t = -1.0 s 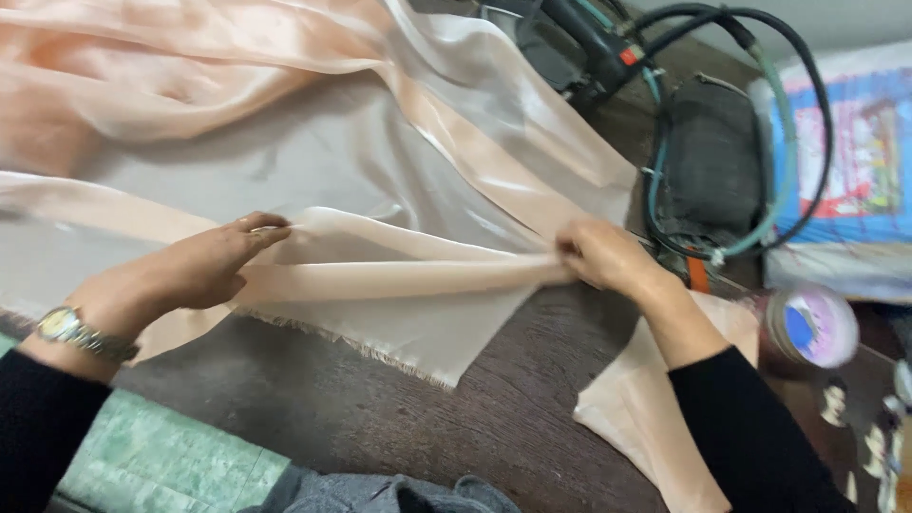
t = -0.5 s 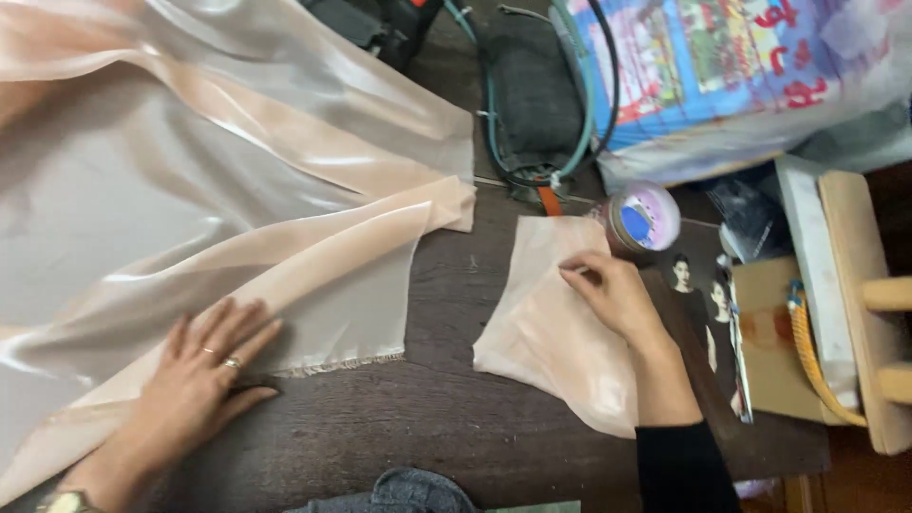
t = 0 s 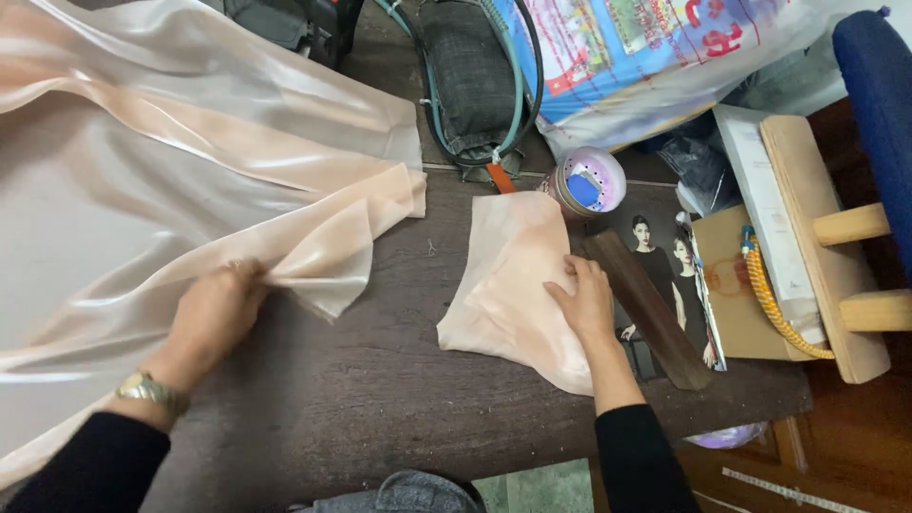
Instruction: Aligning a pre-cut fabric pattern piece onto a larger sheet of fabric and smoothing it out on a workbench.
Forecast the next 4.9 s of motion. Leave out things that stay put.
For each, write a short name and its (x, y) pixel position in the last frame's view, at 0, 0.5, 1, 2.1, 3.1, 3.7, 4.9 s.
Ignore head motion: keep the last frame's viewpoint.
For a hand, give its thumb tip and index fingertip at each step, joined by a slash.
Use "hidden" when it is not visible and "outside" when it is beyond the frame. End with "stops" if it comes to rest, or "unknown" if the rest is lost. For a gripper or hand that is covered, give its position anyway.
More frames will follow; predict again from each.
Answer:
large sheer peach fabric sheet: (171, 207) (169, 278) (76, 264) (115, 193) (120, 224) outside outside
pre-cut peach fabric pattern piece: (516, 289) (516, 289) (516, 289) (516, 289) (516, 289) (516, 289) (384, 329)
left hand: (278, 280)/(272, 264) (391, 383)/(395, 362) (77, 324)/(58, 298) outside (47, 215)/(62, 168) (354, 353)/(366, 331) (277, 302)/(300, 289)
right hand: (548, 284)/(568, 259) (506, 297)/(516, 276) (424, 213)/(426, 201) (407, 333)/(404, 311) (387, 222)/(384, 204) (529, 342)/(534, 321) (484, 175)/(485, 161)

